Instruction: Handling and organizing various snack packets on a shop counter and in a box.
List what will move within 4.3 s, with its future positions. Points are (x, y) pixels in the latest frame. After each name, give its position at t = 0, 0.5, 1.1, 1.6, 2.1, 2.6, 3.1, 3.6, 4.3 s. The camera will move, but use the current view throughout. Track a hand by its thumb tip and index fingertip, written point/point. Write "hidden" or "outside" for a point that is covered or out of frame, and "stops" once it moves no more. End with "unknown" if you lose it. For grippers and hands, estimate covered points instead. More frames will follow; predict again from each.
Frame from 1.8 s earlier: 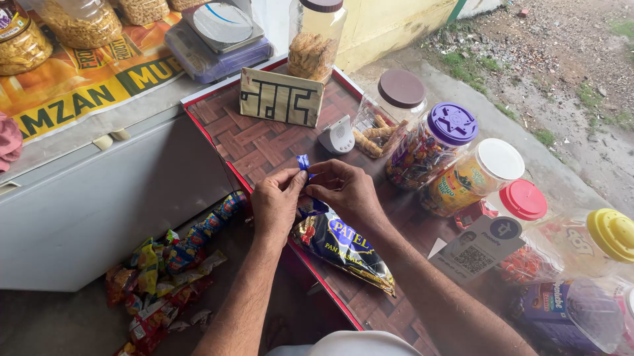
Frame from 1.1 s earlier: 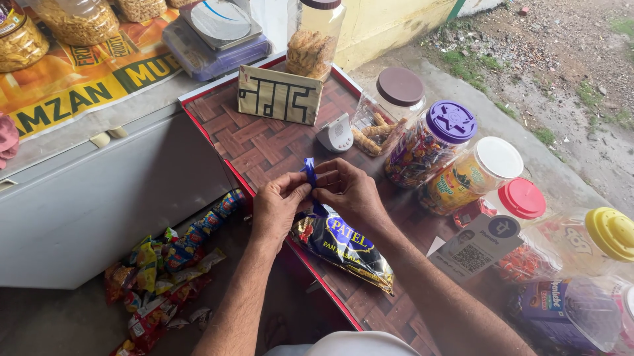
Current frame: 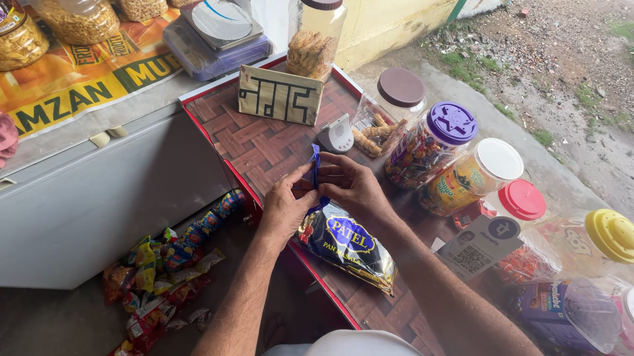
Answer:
blue foil packet: (316, 178) (317, 177) (317, 179) (310, 181) (305, 188) (310, 184) (314, 181) (321, 182) (313, 174)
left hand: (323, 191)/(314, 163) (323, 190)/(312, 167) (308, 180)/(317, 175) (306, 178)/(309, 181) (300, 178)/(306, 184) (305, 171)/(299, 165) (305, 166)/(314, 160) (310, 174)/(320, 171) (312, 173)/(309, 172)
right hand: (320, 187)/(319, 155) (321, 191)/(317, 157) (328, 185)/(327, 156) (306, 204)/(317, 177) (308, 187)/(311, 157) (321, 172)/(334, 161) (319, 184)/(320, 165) (325, 173)/(336, 162) (324, 178)/(313, 163)

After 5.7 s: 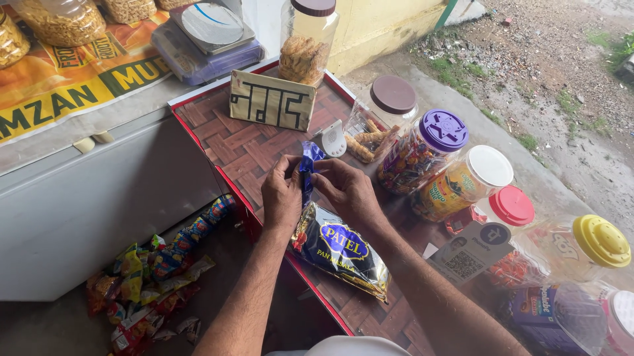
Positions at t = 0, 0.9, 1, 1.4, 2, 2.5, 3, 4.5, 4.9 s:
blue foil packet: (308, 173) (313, 182) (316, 179) (316, 179) (313, 182) (316, 170) (319, 172) (329, 168) (361, 210)
left hand: (303, 162)/(308, 164) (310, 157)/(317, 164) (314, 158)/(318, 164) (315, 167)/(322, 165) (316, 158)/(321, 166) (317, 143)/(321, 152) (313, 160)/(314, 160) (354, 169)/(346, 151) (376, 176)/(366, 174)
right hand: (313, 179)/(312, 169) (324, 177)/(315, 175) (325, 175)/(320, 168) (325, 173)/(328, 174) (319, 168)/(322, 172) (324, 163)/(333, 167) (328, 170)/(325, 164) (361, 172)/(362, 153) (379, 183)/(380, 175)

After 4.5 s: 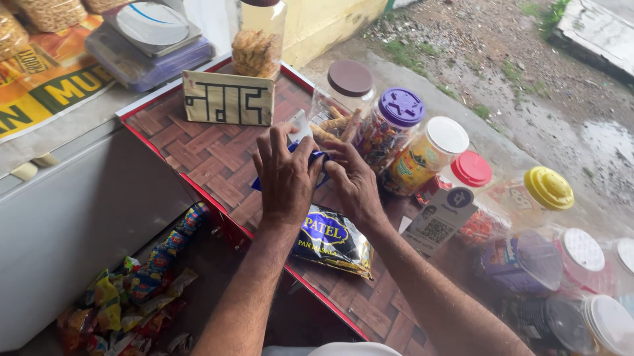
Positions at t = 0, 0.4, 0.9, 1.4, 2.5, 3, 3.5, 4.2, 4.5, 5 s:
blue foil packet: (297, 163) (334, 200) (381, 248) (452, 311) outside outside outside outside outside outside
brown weave-pattern counter mat: (384, 262) (384, 262) (384, 262) (384, 262) (384, 262) (384, 262) (384, 262) (384, 262) (384, 262) (453, 321)
left hand: (322, 161)/(311, 144) (344, 164)/(335, 164) (409, 225)/(393, 215) (476, 297)/(467, 288) outside outside outside outside outside outside
right hand: (329, 163)/(327, 143) (348, 171)/(348, 163) (416, 219)/(412, 223) (483, 300)/(482, 297) outside outside outside outside outside outside

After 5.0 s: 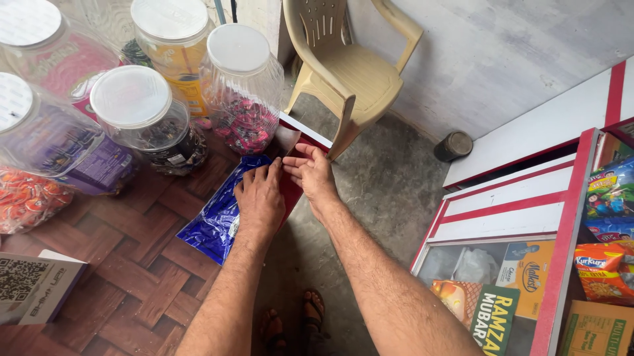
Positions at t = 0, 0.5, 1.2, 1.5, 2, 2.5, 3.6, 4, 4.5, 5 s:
blue foil packet: (228, 209) (217, 210) (211, 206) (211, 205) (208, 209) (206, 209) (211, 213) (183, 217) stops
brown weave-pattern counter mat: (94, 331) (96, 329) (92, 329) (85, 325) (82, 330) (78, 335) (82, 334) (78, 335) (63, 338) (63, 338)
left hand: (275, 189)/(277, 158) (256, 187)/(267, 154) (256, 181)/(266, 147) (257, 184)/(268, 154) (263, 206)/(261, 156) (251, 195)/(261, 156) (257, 214)/(245, 175) (215, 207)/(218, 183) (249, 230)/(249, 211) (247, 237)/(243, 212)
right hand: (301, 166)/(297, 147) (307, 185)/(299, 172) (278, 192)/(271, 162) (278, 192)/(274, 166) (275, 197)/(270, 162) (270, 197)/(272, 163) (277, 207)/(290, 189) (272, 212)/(283, 185) (265, 230)/(263, 205) (263, 235)/(257, 203)

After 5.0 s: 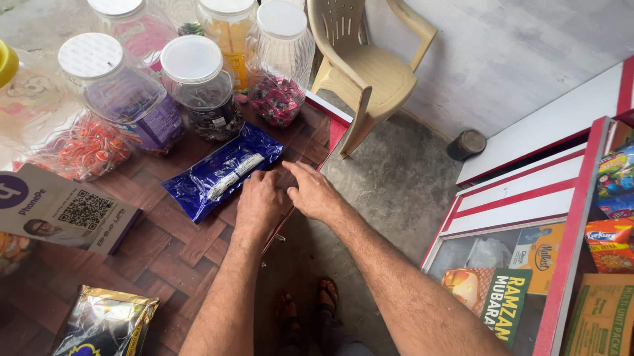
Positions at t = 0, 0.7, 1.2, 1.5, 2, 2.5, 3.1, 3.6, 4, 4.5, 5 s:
left hand: (277, 191)/(274, 170) (294, 206)/(285, 175) (366, 243)/(361, 212) (412, 280)/(409, 246) (467, 331)/(469, 295) outside/(544, 332) outside (461, 351)/(461, 317) (360, 296)/(358, 262) (300, 257)/(298, 227) (295, 221)/(289, 195)
right hand: (292, 189)/(287, 161) (309, 213)/(304, 173) (379, 260)/(380, 215) (430, 308)/(438, 259) outside/(508, 314) outside outside outside/(486, 326) (376, 314)/(377, 267) (323, 268)/(310, 228) (315, 228)/(303, 196)

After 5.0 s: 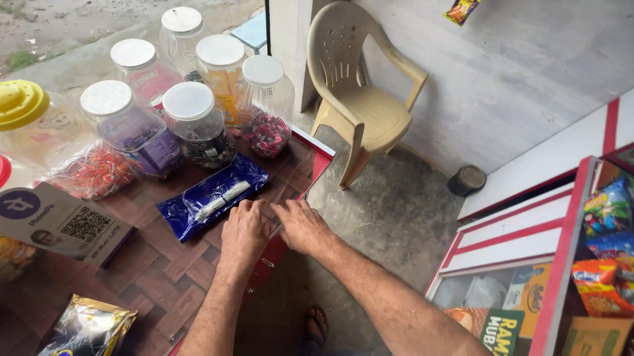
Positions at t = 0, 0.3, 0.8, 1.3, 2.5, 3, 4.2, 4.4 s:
brown weave-pattern counter mat: (99, 281) (99, 281) (99, 281) (99, 281) (99, 281) (99, 281) (142, 264) (139, 267)
left hand: (266, 225)/(262, 201) (270, 225)/(259, 203) (271, 230)/(263, 204) (280, 233)/(267, 200) (281, 240)/(275, 197) (268, 224)/(257, 195) (304, 196)/(297, 157) (296, 191)/(292, 157)
right hand: (285, 233)/(275, 203) (284, 229)/(274, 200) (273, 217)/(280, 188) (273, 211)/(283, 189) (275, 199)/(290, 186) (272, 204)/(286, 187) (304, 168)/(306, 175) (295, 156)/(298, 167)

